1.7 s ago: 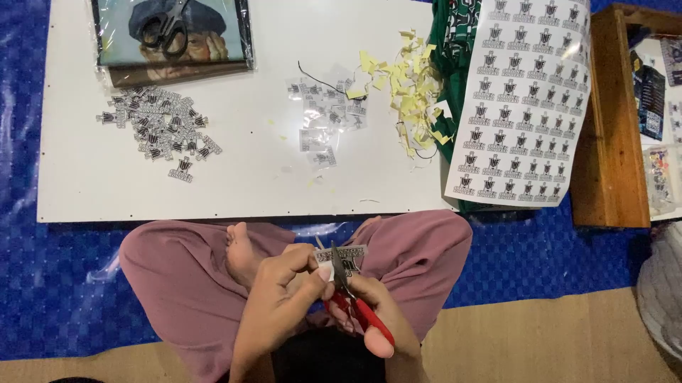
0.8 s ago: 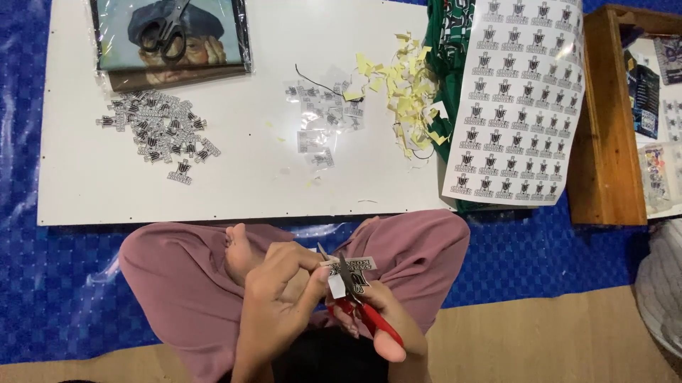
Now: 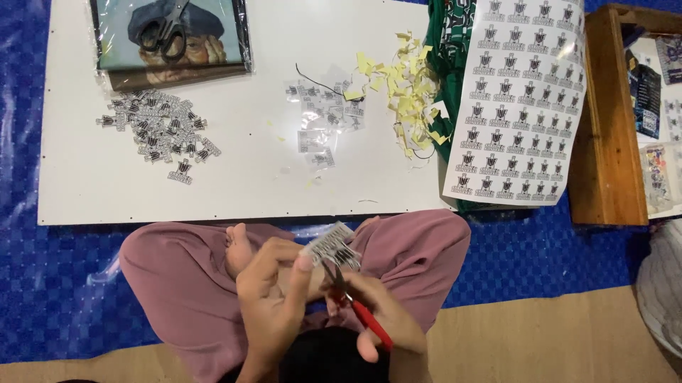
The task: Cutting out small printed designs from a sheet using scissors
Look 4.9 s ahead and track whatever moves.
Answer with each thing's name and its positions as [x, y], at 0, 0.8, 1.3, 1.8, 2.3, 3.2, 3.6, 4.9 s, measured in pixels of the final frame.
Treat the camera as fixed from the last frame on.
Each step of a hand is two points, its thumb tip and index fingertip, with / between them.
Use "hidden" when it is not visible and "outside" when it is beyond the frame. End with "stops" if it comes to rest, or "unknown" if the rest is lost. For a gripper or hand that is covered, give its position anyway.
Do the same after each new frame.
red-handled scissors: [348, 299] [395, 227] [362, 276] [360, 286] [361, 290] [354, 307] [355, 317] [349, 318]
small printed logo cutout: [334, 249] [344, 253] [331, 254] [332, 262] [332, 267] [334, 280] [336, 292] [332, 293]
left hand: [308, 259]/[311, 261] [341, 268]/[339, 265] [331, 273]/[332, 269] [331, 279]/[331, 268] [337, 284]/[343, 278] [330, 290]/[340, 296] [331, 301]/[341, 292] [329, 303]/[334, 310]
right hand: [375, 356]/[319, 284] [360, 246]/[369, 213] [378, 317]/[345, 253] [391, 333]/[344, 284] [383, 329]/[347, 300] [377, 348]/[332, 314] [398, 362]/[326, 321] [369, 363]/[329, 326]

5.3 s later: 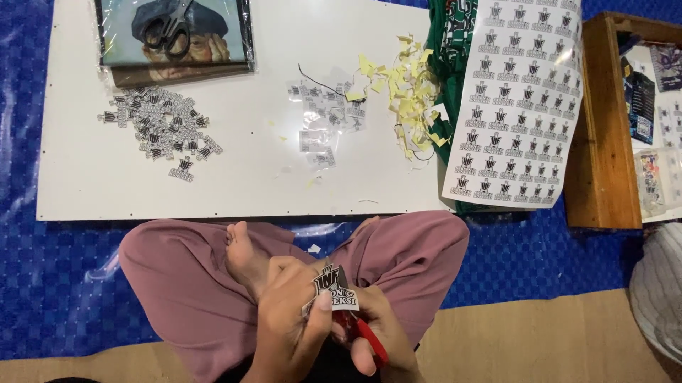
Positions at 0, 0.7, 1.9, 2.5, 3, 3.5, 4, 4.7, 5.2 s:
red-handled scissors: [351, 314] [353, 317] [351, 318] [349, 318] [351, 317] [354, 322] [353, 322] [352, 321] [370, 298]
small printed logo cutout: [332, 289] [337, 292] [334, 294] [335, 294] [337, 292] [346, 302] [350, 305] [347, 301] [344, 288]
left hand: [329, 300]/[337, 300] [334, 302]/[334, 313] [334, 305]/[335, 321] [333, 306]/[335, 323] [339, 304]/[335, 326] [339, 305]/[336, 312] [343, 308]/[348, 313] [338, 306]/[335, 331] [335, 301]/[331, 327]
right hand: [368, 359]/[332, 326] [396, 364]/[330, 326] [376, 370]/[329, 328] [349, 343]/[332, 333] [358, 342]/[329, 319] [333, 324]/[341, 327] [351, 344]/[338, 322] [341, 333]/[328, 315] [396, 334]/[339, 283]

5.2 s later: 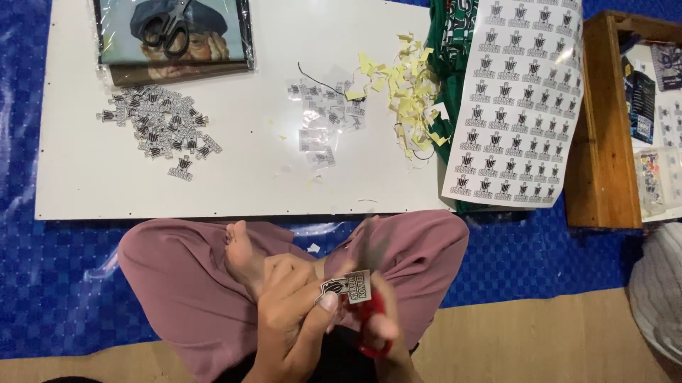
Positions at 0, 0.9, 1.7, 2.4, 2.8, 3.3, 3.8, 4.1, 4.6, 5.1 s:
red-handled scissors: [371, 298] [385, 257] [385, 252] [397, 244] [392, 237] [360, 292] [366, 313] stops
small printed logo cutout: [345, 288] [335, 262] [325, 254] [330, 256] [332, 269] [331, 280] [330, 299] stops
left hand: [335, 301]/[332, 327] [329, 257]/[330, 265] [323, 256]/[314, 264] [319, 266]/[317, 251] [341, 273]/[335, 275] [323, 279]/[333, 285] [337, 298]/[322, 311] [336, 304]/[326, 314] stops
right hand: [397, 334]/[339, 283] [346, 275]/[358, 247] [346, 258]/[359, 238] [356, 255]/[368, 229] [356, 249]/[366, 218] [372, 330]/[334, 290] [407, 353]/[327, 305] [357, 338]/[327, 311] [378, 346]/[330, 315] [405, 359]/[328, 312]

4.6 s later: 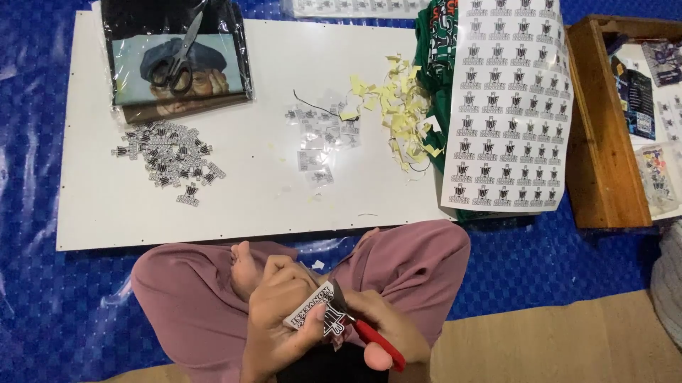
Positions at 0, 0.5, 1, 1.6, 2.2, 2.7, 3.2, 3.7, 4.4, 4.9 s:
red-handled scissors: [353, 320] [352, 320] [350, 318] [350, 320] [350, 322] [349, 323] [348, 321] [346, 325] [344, 328] [341, 329]
small printed logo cutout: [319, 309] [319, 308] [318, 308] [316, 311] [317, 312] [317, 313] [316, 310] [318, 315] [329, 317] [330, 318]
left hand: [325, 313]/[314, 323] [325, 313]/[314, 322] [325, 313]/[316, 321] [324, 313]/[317, 322] [324, 315]/[316, 322] [323, 317]/[316, 325] [323, 312]/[316, 320] [319, 316]/[319, 326] [320, 314]/[323, 331] [323, 319]/[326, 337]
right hand: [361, 348]/[323, 324] [384, 358]/[321, 321] [383, 357]/[320, 320] [387, 363]/[318, 318] [381, 363]/[315, 315] [381, 365]/[323, 327] [386, 360]/[320, 327] [380, 365]/[318, 331] [353, 350]/[317, 323] [371, 364]/[318, 328]

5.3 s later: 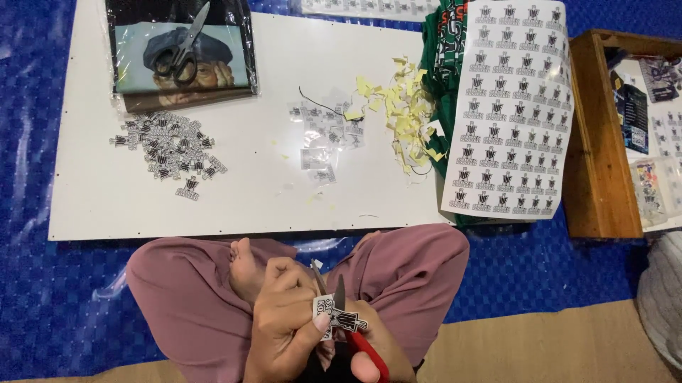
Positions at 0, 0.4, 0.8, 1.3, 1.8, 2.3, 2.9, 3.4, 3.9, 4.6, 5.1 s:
red-handled scissors: [345, 330] [345, 330] [345, 325] [344, 326] [345, 324] [346, 318] [344, 296] stops
small printed logo cutout: [335, 318] [329, 317] [318, 307] [321, 312] [325, 310] [325, 303] [318, 281] [320, 278] [318, 278] [321, 279] [324, 280]
left hand: [329, 321]/[326, 338] [326, 318]/[326, 336] [324, 299]/[321, 306] [329, 301]/[326, 310] [335, 300]/[332, 306] [333, 293]/[329, 302] [326, 276]/[323, 275] [328, 273]/[323, 277] [327, 273]/[321, 278] [328, 275]/[324, 277] [333, 274]/[325, 283]
right hand: [378, 370]/[321, 332] [377, 370]/[316, 333] [375, 372]/[310, 316] [365, 366]/[318, 302] [358, 352]/[322, 301] [358, 351]/[317, 296] [344, 324]/[314, 280] [357, 322]/[315, 274] [328, 301]/[314, 273] [330, 308]/[314, 283] [339, 294]/[316, 289]

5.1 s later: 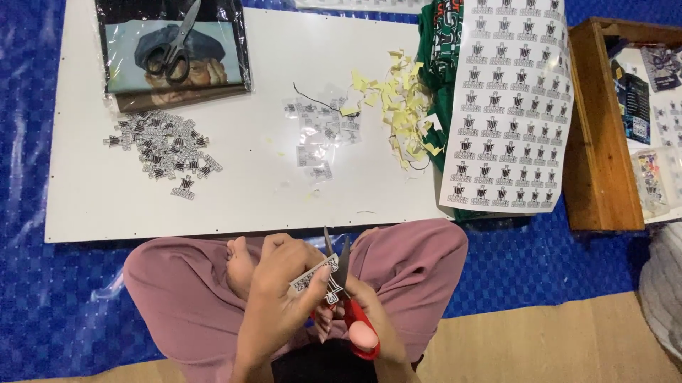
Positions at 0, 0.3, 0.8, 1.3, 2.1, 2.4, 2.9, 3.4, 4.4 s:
red-handled scissors: [344, 296] [345, 297] [347, 298] [344, 296] [342, 279] [342, 279] [341, 280] [344, 277] [344, 274]
small printed logo cutout: [320, 279] [322, 280] [327, 283] [322, 278] [322, 259] [323, 259] [322, 261] [318, 254] [318, 248]
left hand: [328, 273]/[321, 282] [331, 276]/[324, 284] [332, 278]/[327, 283] [326, 273]/[322, 274] [328, 256]/[333, 252] [330, 256]/[333, 259] [329, 259]/[331, 263] [327, 258]/[328, 262] [325, 254]/[321, 259]
right hand: [335, 292]/[313, 287] [341, 305]/[310, 285] [338, 305]/[320, 290] [334, 296]/[319, 286] [349, 315]/[323, 254] [349, 317]/[326, 254] [352, 315]/[319, 260] [340, 290]/[325, 279] [363, 300]/[327, 277]

